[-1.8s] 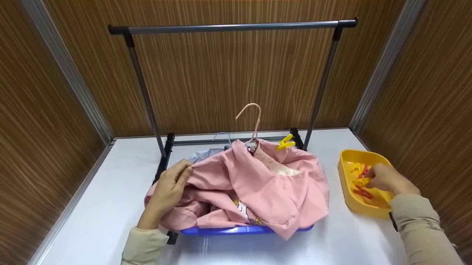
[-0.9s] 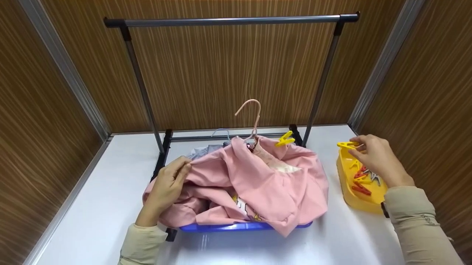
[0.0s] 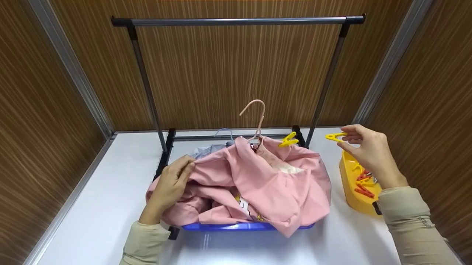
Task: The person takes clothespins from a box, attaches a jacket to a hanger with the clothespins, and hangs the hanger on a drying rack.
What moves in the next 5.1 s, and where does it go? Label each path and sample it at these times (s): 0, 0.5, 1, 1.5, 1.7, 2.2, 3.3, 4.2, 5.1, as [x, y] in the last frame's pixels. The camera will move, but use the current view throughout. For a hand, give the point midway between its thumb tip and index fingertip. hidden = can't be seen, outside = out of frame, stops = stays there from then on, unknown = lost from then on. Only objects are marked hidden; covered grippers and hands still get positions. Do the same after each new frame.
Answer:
yellow clothespin: [336, 137] [328, 135] [316, 134] [303, 131] [298, 131] [285, 132] [258, 138] [236, 147] [232, 148]
right hand: [344, 137] [333, 133] [324, 133] [312, 130] [308, 130] [294, 131] [267, 137] [244, 146] [240, 146]

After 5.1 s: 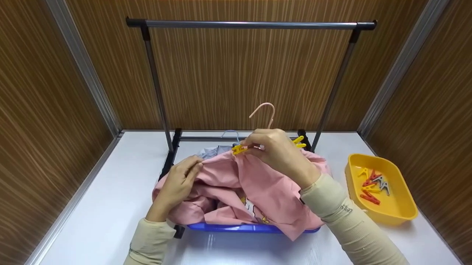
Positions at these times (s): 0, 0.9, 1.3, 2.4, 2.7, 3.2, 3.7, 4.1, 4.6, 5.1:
right hand: [247, 148] [243, 148] [243, 148] [236, 149] [234, 144] [252, 137] [296, 127] [314, 132] [302, 157] [302, 156]

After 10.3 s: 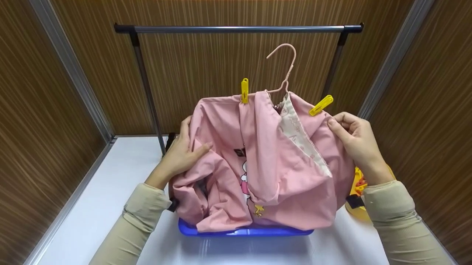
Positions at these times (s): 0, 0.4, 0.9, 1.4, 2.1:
pink jacket on a pink hanger: [265, 158] [267, 159] [269, 160] [273, 164] [277, 166]
left hand: [207, 128] [209, 135] [214, 149] [225, 167] [241, 199]

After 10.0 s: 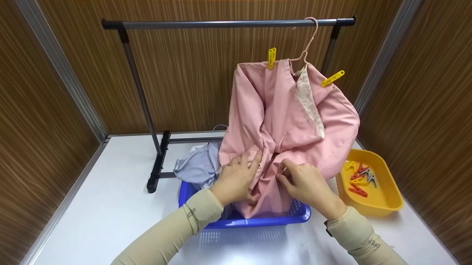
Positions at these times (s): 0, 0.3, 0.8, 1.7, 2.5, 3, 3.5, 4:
pink jacket on a pink hanger: [285, 135] [286, 135] [286, 135] [289, 130] [296, 123] [293, 128] stops
left hand: [264, 173] [261, 173] [260, 167] [248, 144] [244, 113] [243, 139] [244, 138] [250, 164]
right hand: [284, 173] [281, 175] [282, 180] [294, 211] [294, 211] [295, 211] [308, 195] [314, 182]

